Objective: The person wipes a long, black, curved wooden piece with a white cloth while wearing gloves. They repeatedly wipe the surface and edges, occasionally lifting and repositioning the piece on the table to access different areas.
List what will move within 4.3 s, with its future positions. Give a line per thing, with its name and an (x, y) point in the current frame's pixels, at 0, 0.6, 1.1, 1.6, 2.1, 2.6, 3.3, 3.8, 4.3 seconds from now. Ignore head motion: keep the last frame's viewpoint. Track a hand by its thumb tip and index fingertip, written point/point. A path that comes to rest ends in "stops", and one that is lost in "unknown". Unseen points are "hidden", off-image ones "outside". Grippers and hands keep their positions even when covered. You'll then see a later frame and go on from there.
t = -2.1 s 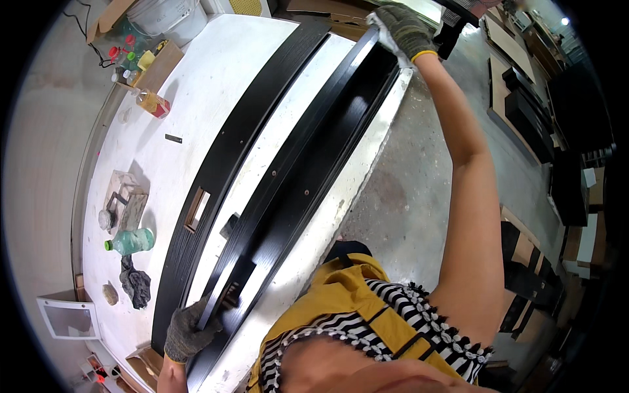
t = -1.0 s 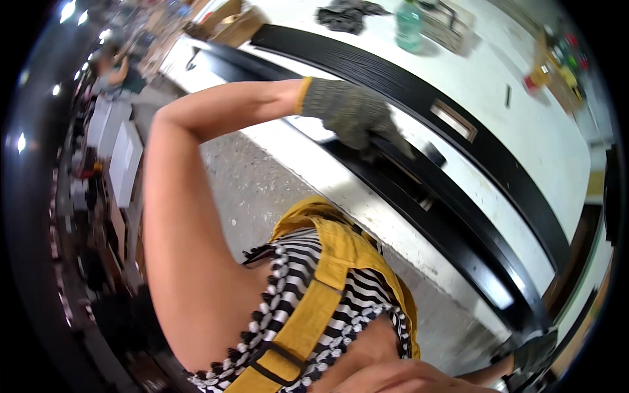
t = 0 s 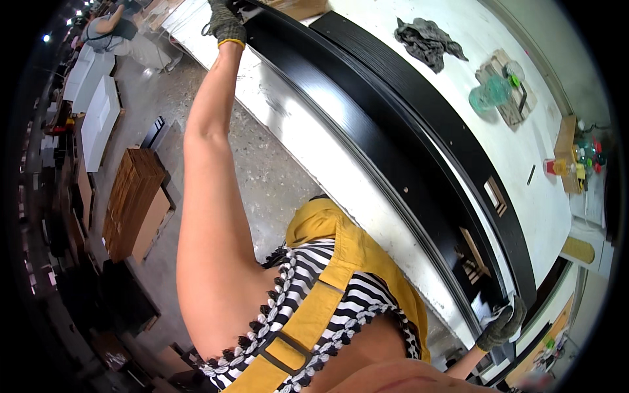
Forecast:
long black wooden board: (413, 138) (401, 142) (382, 180) (362, 204) (372, 194) (358, 208) (408, 180) (408, 160) (409, 163)
white cloth: (486, 310) (495, 328) (528, 114) (508, 91) (515, 126) (499, 160) (507, 97) (441, 213) (440, 205)
green plastic bottle: (492, 92) (492, 92) (492, 92) (488, 96) (496, 106) (497, 127) (485, 94) (483, 80) (483, 80)
left hand: outside outside (240, 9)/(231, 10) (231, 17)/(226, 17) (239, 14)/(230, 15) (230, 18)/(225, 19) (245, 4)/(240, 3) (241, 5)/(237, 2) (233, 2)/(232, 1)
right hand: (509, 308)/(515, 298) (513, 314)/(516, 306) (542, 96)/(548, 89) (504, 82)/(513, 70) (523, 104)/(534, 102) (508, 155)/(510, 151) (507, 77)/(513, 67) (444, 234)/(450, 182) (448, 225)/(447, 184)

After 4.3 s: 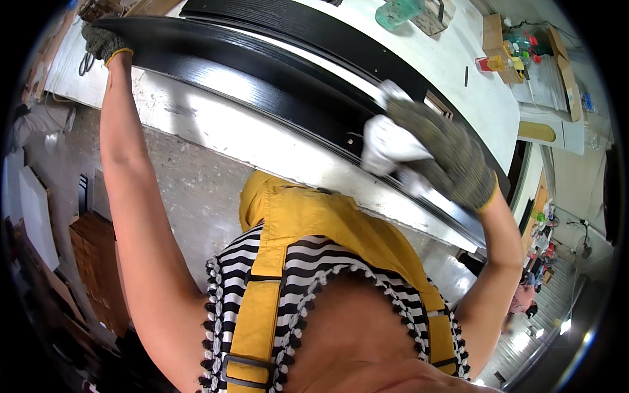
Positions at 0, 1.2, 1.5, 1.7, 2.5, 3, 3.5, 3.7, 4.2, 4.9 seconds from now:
long black wooden board: (339, 103) (305, 68) (305, 47) (312, 55) (310, 55) (310, 66) (313, 50) (295, 62) (311, 55) (304, 80)
white cloth: (389, 142) (152, 29) (127, 22) (217, 50) outside (170, 22) (149, 12) (235, 31) (157, 16) (130, 35)
left hand: (108, 21)/(106, 20) (112, 22)/(109, 17) (130, 12)/(120, 10) (131, 21)/(116, 19) (145, 13)/(129, 8) (126, 21)/(117, 18) (138, 16)/(127, 12) (132, 21)/(117, 18) (138, 14)/(128, 8) (123, 16)/(121, 14)
right hand: (406, 161)/(390, 118) (160, 22)/(130, 20) (110, 14)/outside (229, 40)/(205, 22) outside (177, 22)/(159, 10) (144, 5)/(130, 3) (255, 38)/(234, 22) (164, 5)/(144, 2) (127, 30)/(119, 20)

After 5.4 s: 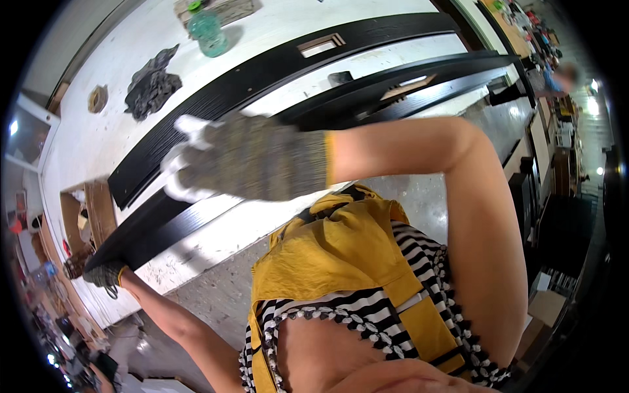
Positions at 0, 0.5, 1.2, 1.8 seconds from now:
long black wooden board: (290, 123) (267, 137) (274, 169) (267, 150)
white cloth: (180, 162) (457, 60) (433, 81) (290, 153)
right hand: (214, 180)/(187, 168) (488, 78)/(482, 56) (453, 88)/(444, 71) (266, 149)/(243, 152)

